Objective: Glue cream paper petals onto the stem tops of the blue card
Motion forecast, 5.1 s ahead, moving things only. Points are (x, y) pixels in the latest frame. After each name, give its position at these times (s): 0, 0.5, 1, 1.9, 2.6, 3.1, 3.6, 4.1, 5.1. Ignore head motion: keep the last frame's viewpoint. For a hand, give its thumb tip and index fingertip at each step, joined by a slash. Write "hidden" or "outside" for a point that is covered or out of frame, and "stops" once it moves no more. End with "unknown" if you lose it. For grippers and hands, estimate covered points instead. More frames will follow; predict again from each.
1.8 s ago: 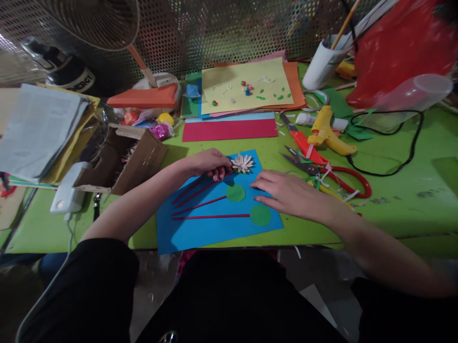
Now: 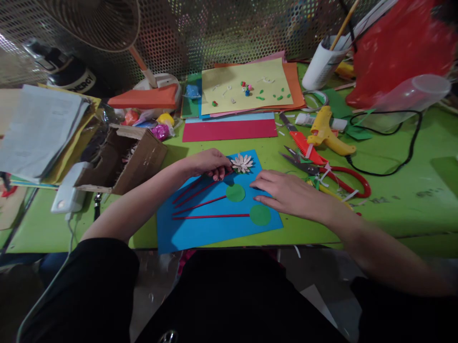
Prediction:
left hand: (232, 166)/(230, 175) (232, 166)/(230, 175) (228, 166)/(228, 173) (147, 159)/(149, 171) (110, 174)/(120, 169) (126, 175)/(135, 172) (117, 158)/(134, 149) (121, 156)/(131, 148) (118, 153)/(129, 150)
right hand: (256, 197)/(254, 192) (256, 197)/(254, 192) (256, 197)/(253, 192) (256, 187)/(252, 185) (254, 189)/(253, 186) (252, 190)/(252, 187) stops

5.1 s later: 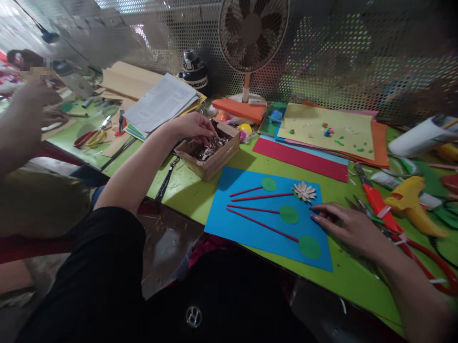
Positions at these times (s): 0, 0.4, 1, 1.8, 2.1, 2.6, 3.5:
left hand: (215, 136)/(219, 137) (212, 137)/(217, 137) (202, 146)/(206, 147) (203, 146)/(205, 146) (201, 149)/(203, 148) (202, 148)/(199, 153) (272, 186)/(265, 191)
right hand: (314, 217)/(310, 213) (314, 217)/(310, 213) (312, 216)/(311, 213) (313, 216)/(310, 212) (312, 217)/(310, 213) (314, 218)/(310, 212) (326, 210)/(319, 211)

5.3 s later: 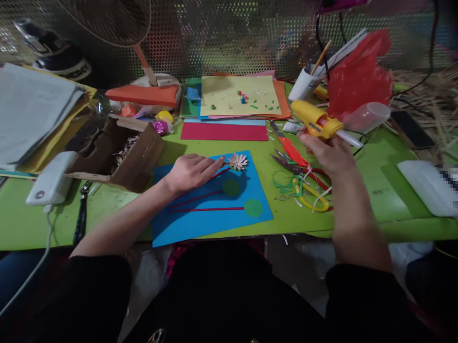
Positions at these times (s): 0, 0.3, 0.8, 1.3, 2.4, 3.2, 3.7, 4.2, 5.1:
yellow hot glue gun: (315, 119) (278, 154) (271, 162) (270, 161) (270, 162) (270, 162) (270, 163) (291, 148) (308, 136)
left hand: (215, 169)/(223, 162) (216, 170)/(225, 162) (216, 171)/(224, 164) (217, 172)/(225, 164) (217, 172)/(225, 166) (217, 172)/(224, 166) (217, 172)/(223, 165) (218, 168)/(221, 162) (226, 170)/(220, 176)
right hand: (296, 139)/(295, 134) (265, 168)/(264, 168) (255, 178)/(258, 177) (254, 179)/(255, 178) (253, 178)/(265, 182) (252, 178)/(260, 182) (253, 179)/(257, 180) (276, 157)/(284, 153) (301, 151)/(308, 138)

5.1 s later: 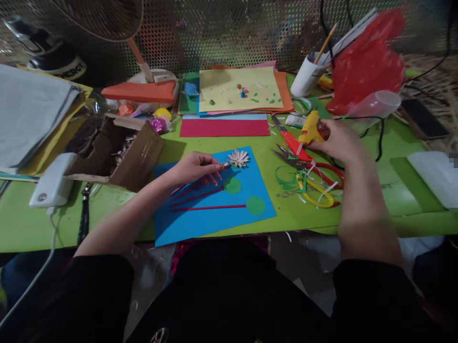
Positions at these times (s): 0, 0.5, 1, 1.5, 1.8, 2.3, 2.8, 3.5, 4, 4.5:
blue card with stems and flower: (213, 194) (213, 194) (212, 194) (214, 196) (218, 175) (212, 179) stops
cream paper petal: (226, 165) (230, 169) (229, 172) (223, 169) (221, 162) (214, 170) (235, 169) (239, 170) stops
left hand: (226, 168)/(221, 173) (231, 172)/(227, 177) (230, 175)/(226, 181) (224, 169)/(219, 177) (222, 163)/(218, 171) (213, 171)/(211, 179) (238, 171)/(230, 178) (239, 170)/(237, 178) stops
right hand: (305, 146)/(311, 132) (263, 150)/(255, 143) (248, 146)/(246, 140) (258, 158)/(263, 156) (269, 151)/(275, 148) (260, 164)/(264, 163) stops

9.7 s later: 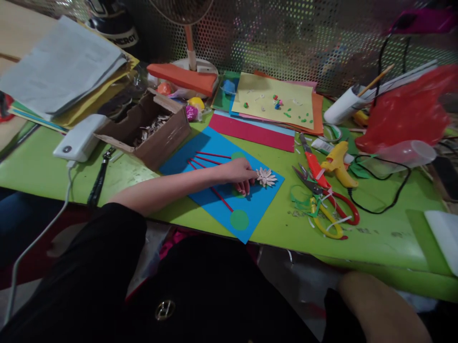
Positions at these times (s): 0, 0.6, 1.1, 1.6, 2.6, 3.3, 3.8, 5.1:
left hand: (258, 179)/(254, 188) (255, 177)/(248, 188) (159, 121)/(159, 126) (145, 139)/(143, 133) (147, 132)/(150, 132) (151, 122)/(152, 121) unknown

